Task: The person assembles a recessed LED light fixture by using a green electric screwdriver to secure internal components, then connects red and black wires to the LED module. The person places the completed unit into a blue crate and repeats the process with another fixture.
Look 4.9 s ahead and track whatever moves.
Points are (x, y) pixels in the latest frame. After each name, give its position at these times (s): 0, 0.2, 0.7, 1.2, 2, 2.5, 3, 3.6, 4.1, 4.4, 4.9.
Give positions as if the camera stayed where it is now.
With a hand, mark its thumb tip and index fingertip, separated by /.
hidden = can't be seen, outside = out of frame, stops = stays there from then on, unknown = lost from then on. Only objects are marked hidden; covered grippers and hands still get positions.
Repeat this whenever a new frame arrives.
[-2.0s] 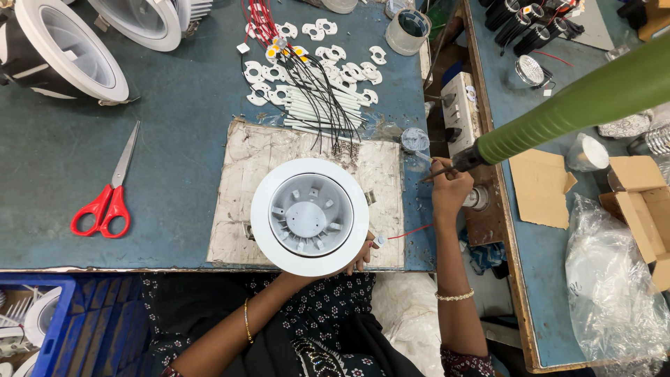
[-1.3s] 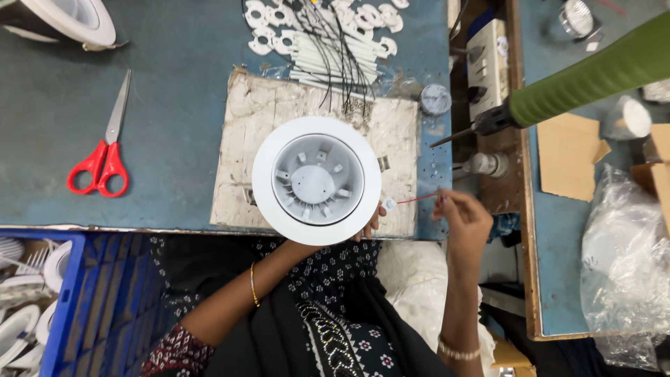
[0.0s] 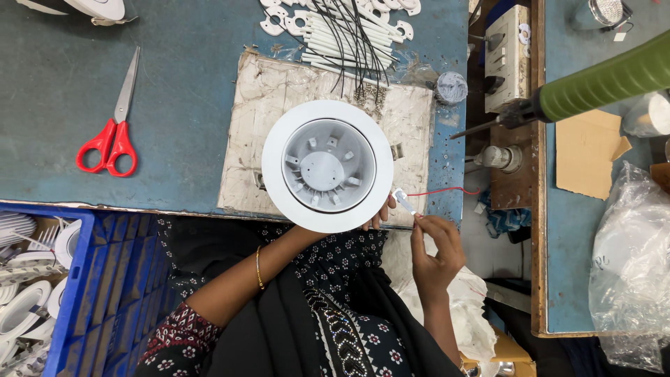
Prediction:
LED chip with red and black wires: (399, 195) (399, 194) (400, 195) (401, 196) (402, 196) (406, 262) (378, 211) (338, 163) (337, 172) (331, 167) (330, 174)
thin white paste applicator stick: (411, 209) (414, 205) (411, 205) (408, 210) (474, 124) hidden hidden hidden hidden hidden hidden
left hand: (365, 183)/(390, 202) (369, 187)/(390, 203) (365, 188)/(388, 202) (362, 182)/(389, 200) (369, 196)/(385, 200) (389, 263)/(393, 270) (335, 225)/(366, 208) (303, 165)/(309, 154) (302, 126)/(304, 108) (283, 46)/(270, 28) (287, 35)/(279, 23)
right hand: (416, 223)/(419, 219) (421, 219)/(424, 215) (416, 218)/(420, 212) (409, 228)/(414, 224) (482, 137)/(482, 134) (487, 145)/(484, 132) (430, 232)/(398, 209) (383, 190)/(348, 165) (374, 188)/(342, 169) (366, 182)/(335, 161) (495, 195)/(491, 180)

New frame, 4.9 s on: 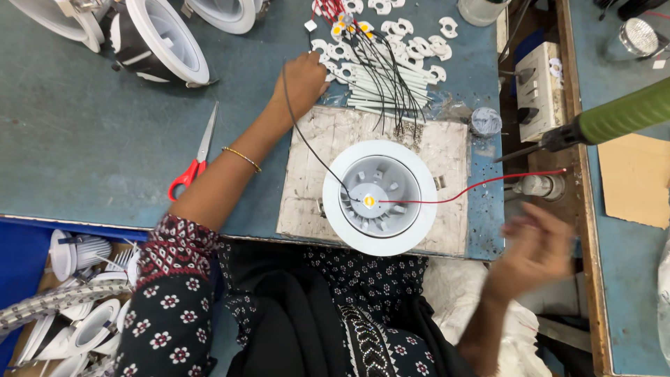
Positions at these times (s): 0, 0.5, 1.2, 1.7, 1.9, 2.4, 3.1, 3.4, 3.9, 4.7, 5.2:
white plastic LED holder ring: (328, 69) (342, 117) (370, 214) stops
right hand: (533, 224)/(528, 209) (429, 207)/(439, 201) (431, 208)/(439, 202) (430, 208)/(440, 202) (430, 208)/(440, 202) (430, 208)/(441, 201) (429, 205)/(438, 202) (428, 205)/(439, 203) (426, 205)/(440, 202) (426, 205)/(439, 203) (439, 176)/(435, 166)

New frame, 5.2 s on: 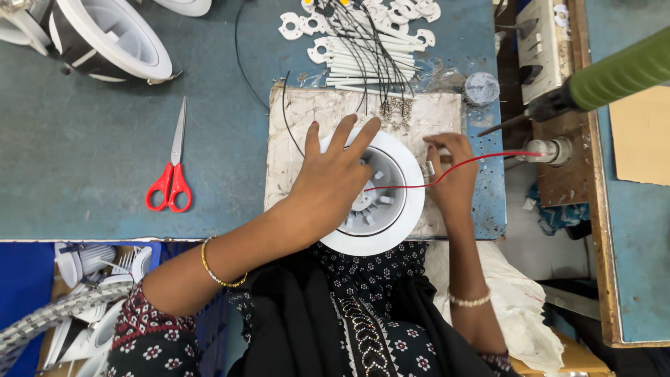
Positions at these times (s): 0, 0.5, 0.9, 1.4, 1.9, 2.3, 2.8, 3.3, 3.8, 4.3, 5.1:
white round downlight housing: (366, 193) (366, 193) (366, 193) (366, 193) (366, 193) (378, 190) (347, 199) (352, 186) stops
white plastic LED holder ring: (361, 198) (362, 195) (367, 191) (382, 193) (382, 195) (382, 196) (348, 201) (340, 198) (340, 197) (348, 194) hidden
left hand: (346, 190)/(357, 181) (345, 191)/(356, 180) (352, 184)/(356, 179) (363, 190)/(366, 183) (376, 189)/(377, 177) (363, 198)/(371, 182) (330, 206)/(340, 179) (328, 210)/(333, 176) (328, 210)/(332, 174) (328, 198)/(335, 177) (358, 187)/(354, 174)
right hand: (432, 150)/(428, 139) (413, 107)/(415, 100) (420, 114)/(427, 107) (460, 213)/(460, 198) (437, 198)/(434, 183) (422, 230)/(426, 183) (360, 230)/(361, 179) (402, 152)/(393, 139) (402, 125)/(400, 115) (399, 118)/(400, 111) (382, 203)/(377, 190)

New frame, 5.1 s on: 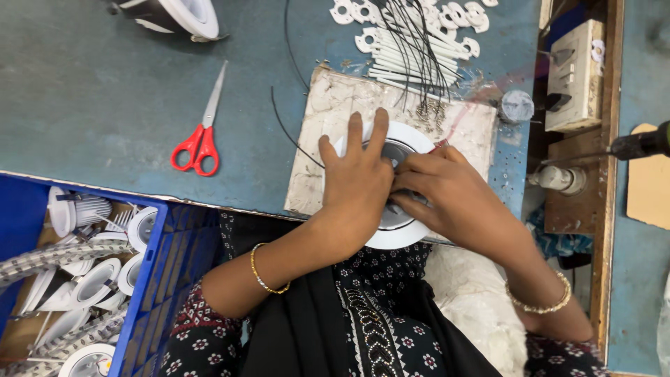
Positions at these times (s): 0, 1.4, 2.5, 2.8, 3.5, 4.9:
green electric screwdriver: (653, 142) (637, 133) (616, 181) (579, 151) (539, 141) hidden
left hand: (375, 188)/(373, 174) (376, 189)/(376, 172) (373, 185)/(372, 171) (375, 190)/(374, 175) (383, 188)/(379, 177) (369, 141)/(370, 95)
right hand: (400, 208)/(396, 193) (562, 161)/(560, 134) outside/(599, 160) outside/(535, 135) (658, 192)/(505, 131) unknown

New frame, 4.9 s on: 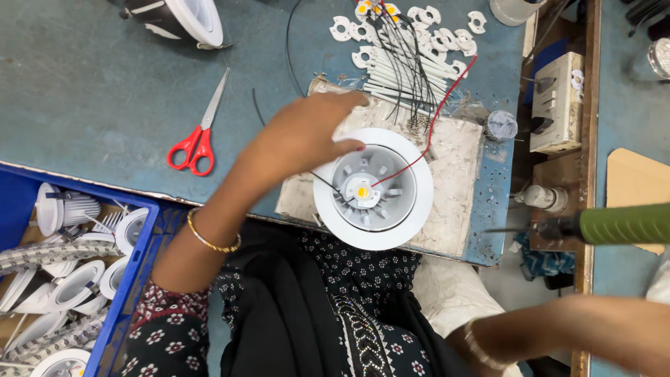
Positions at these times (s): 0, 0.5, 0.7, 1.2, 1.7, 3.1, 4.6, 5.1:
left hand: (362, 151)/(364, 109) (324, 164)/(302, 159) (325, 206)/(310, 202) (331, 224)/(328, 212) (345, 196)/(345, 187) (364, 194)/(360, 190) (375, 193)/(376, 183) (379, 190)/(385, 178)

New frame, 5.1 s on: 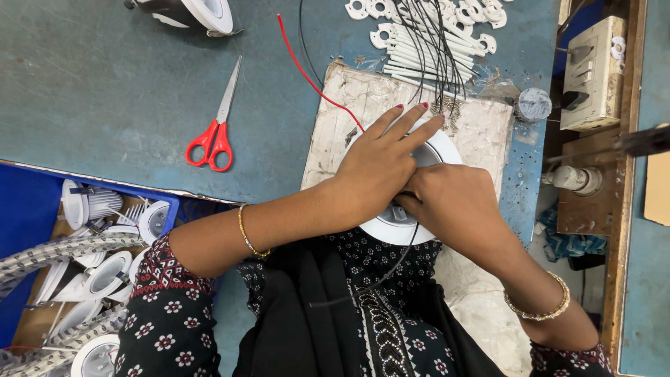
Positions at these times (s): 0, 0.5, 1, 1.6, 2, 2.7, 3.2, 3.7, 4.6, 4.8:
green electric screwdriver: (651, 140) (651, 140) (651, 140) (651, 140) (651, 140) (646, 149) (650, 246) (593, 174) (579, 171) (576, 171)
left hand: (398, 177)/(404, 164) (399, 178)/(397, 172) (401, 174)/(402, 162) (409, 170)/(414, 156) (408, 171)/(418, 155) (404, 172)/(400, 170) (402, 172)/(399, 172) (409, 174)/(405, 171) (411, 171)/(409, 165) (411, 171)/(411, 166)
right hand: (398, 202)/(414, 199) (444, 191)/(446, 173) (410, 266)/(408, 184) (405, 265)/(397, 180) (411, 256)/(400, 180) (649, 313)/(615, 212) outside/(631, 193) outside/(606, 148) outside/(577, 148) outside/(570, 157)

